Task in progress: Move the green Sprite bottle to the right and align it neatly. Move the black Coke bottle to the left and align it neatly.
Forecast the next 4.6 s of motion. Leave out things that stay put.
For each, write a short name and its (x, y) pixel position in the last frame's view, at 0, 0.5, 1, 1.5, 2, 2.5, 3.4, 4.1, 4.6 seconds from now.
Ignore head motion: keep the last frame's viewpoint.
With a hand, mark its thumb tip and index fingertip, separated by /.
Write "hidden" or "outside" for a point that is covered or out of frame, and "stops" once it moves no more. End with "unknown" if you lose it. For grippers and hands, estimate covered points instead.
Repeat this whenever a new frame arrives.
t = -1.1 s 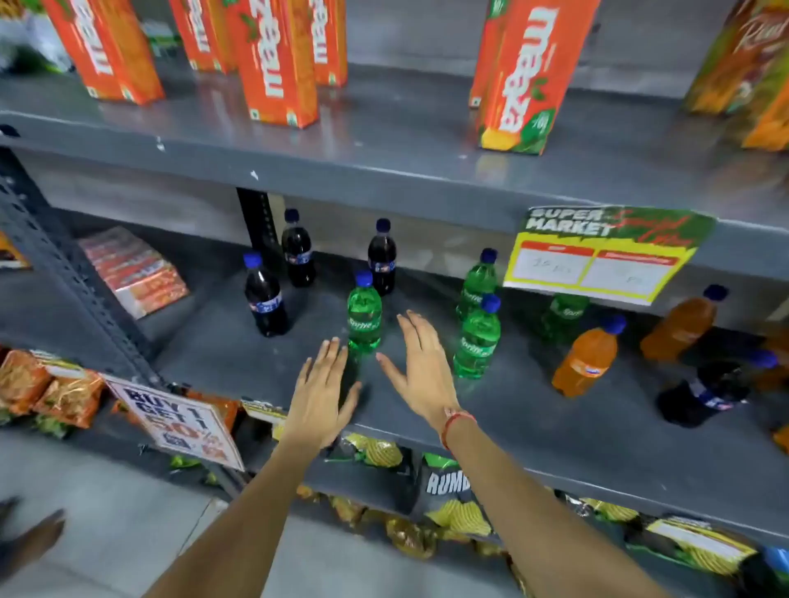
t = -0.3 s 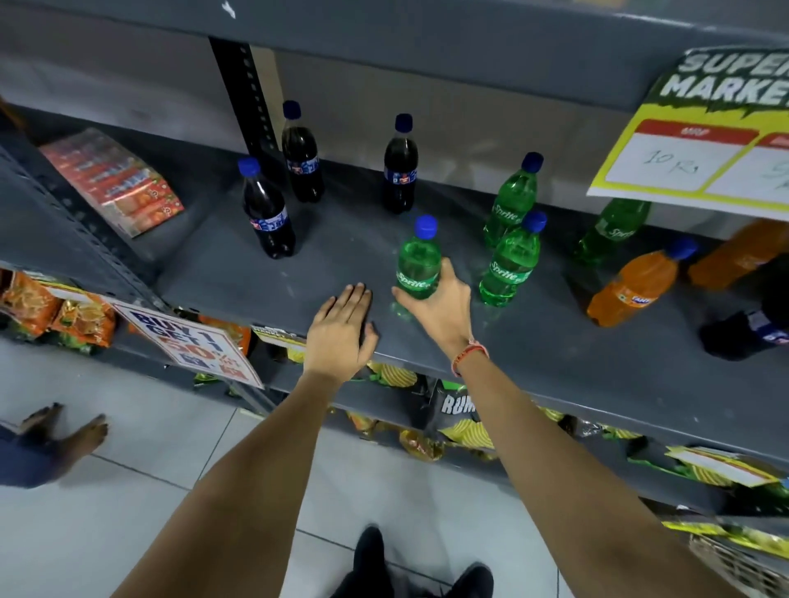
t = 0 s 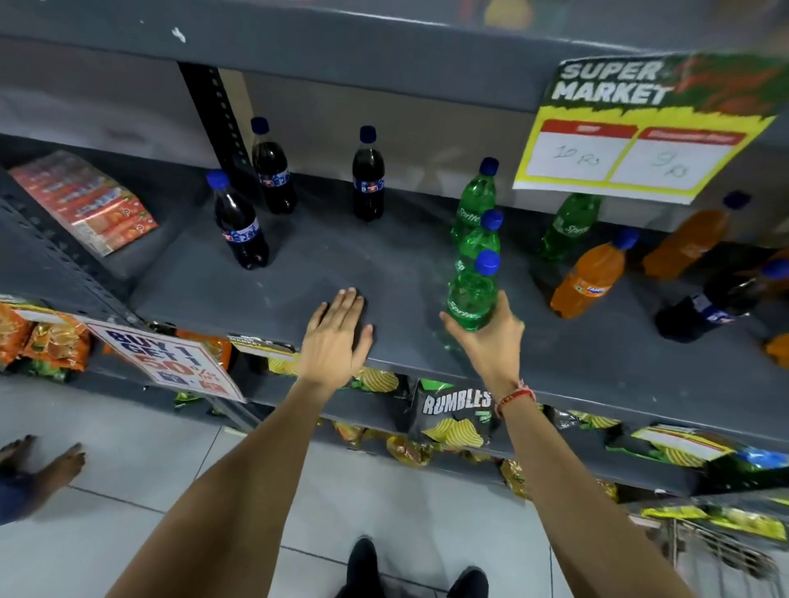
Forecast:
green Sprite bottle: (472, 296) (527, 290) stops
black cola bottle: (710, 306) (710, 306) (723, 302) (694, 327) (485, 313) (364, 237) (351, 240) stops
left hand: (368, 323)/(356, 301) (468, 349)/(453, 314) (472, 347)/(451, 317) (473, 348)/(452, 317) (410, 323)/(400, 299) (344, 319)/(334, 289) (343, 320)/(332, 290) (345, 318)/(334, 288) (476, 338)/(470, 314)
right hand: (442, 313)/(471, 294) (494, 315)/(530, 291) (672, 316)/(740, 323) (642, 334)/(676, 335) (448, 331)/(479, 312) (344, 261)/(375, 250) (338, 279)/(355, 262) (342, 279)/(365, 259) (524, 330)/(536, 325)

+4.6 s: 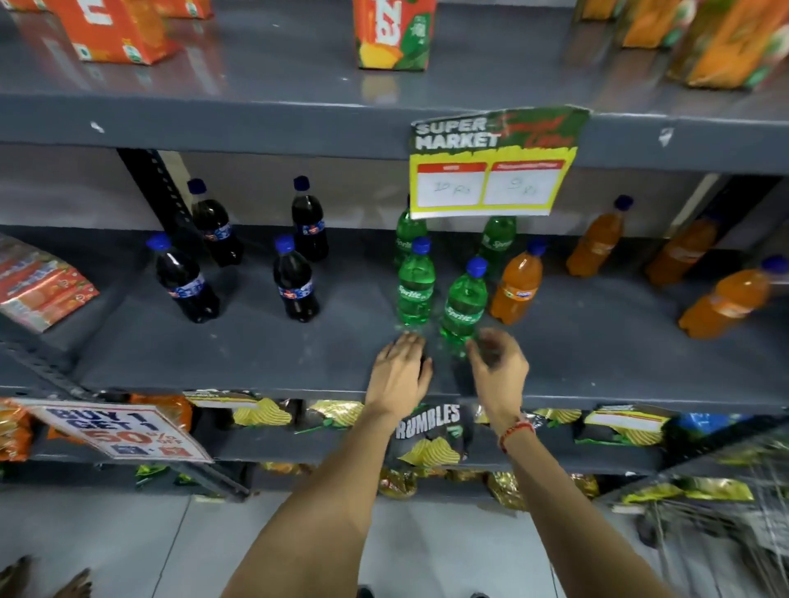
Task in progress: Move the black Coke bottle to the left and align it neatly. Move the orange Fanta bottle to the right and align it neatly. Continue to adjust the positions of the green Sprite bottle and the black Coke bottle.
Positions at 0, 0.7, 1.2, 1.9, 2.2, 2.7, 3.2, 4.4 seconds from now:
green Sprite bottle: (465, 305) (465, 305) (465, 305) (465, 305) (465, 305) (465, 305) (465, 304) (513, 292)
orange Fanta bottle: (518, 285) (520, 282) (594, 287) (635, 299) stops
left hand: (427, 356)/(420, 334) (443, 365)/(424, 336) (446, 365)/(421, 342) (447, 365)/(421, 348) (447, 366)/(422, 349) (449, 363)/(424, 337) (443, 366)/(424, 333) (442, 366)/(425, 338)
right hand: (468, 341)/(478, 335) (493, 307)/(518, 301) (568, 313)/(589, 308) (601, 324)/(629, 318) (603, 321)/(631, 317) (584, 319)/(612, 317) (447, 330)/(470, 319) (487, 323)/(519, 307)

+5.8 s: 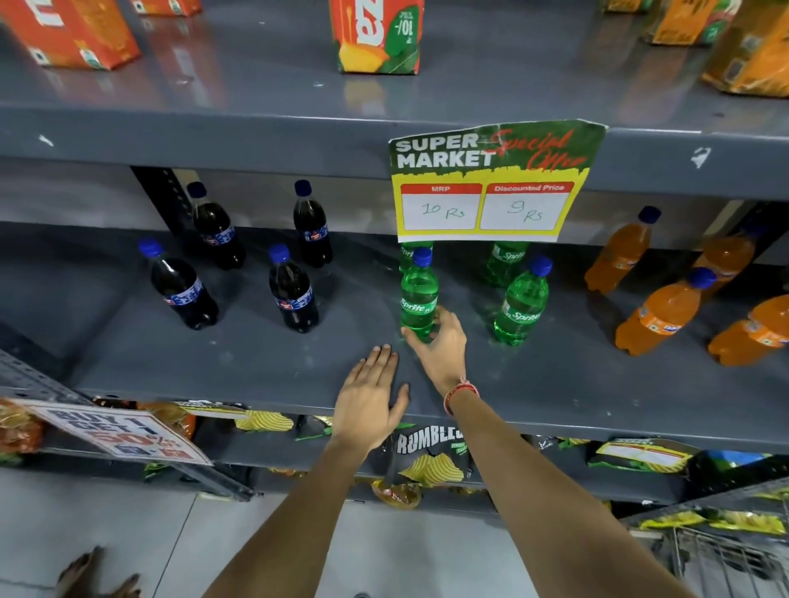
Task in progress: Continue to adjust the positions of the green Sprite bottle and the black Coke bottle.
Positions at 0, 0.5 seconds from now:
left hand: (403, 384)/(390, 354) (314, 376)/(307, 355)
right hand: (403, 331)/(424, 314) (323, 326)/(345, 305)

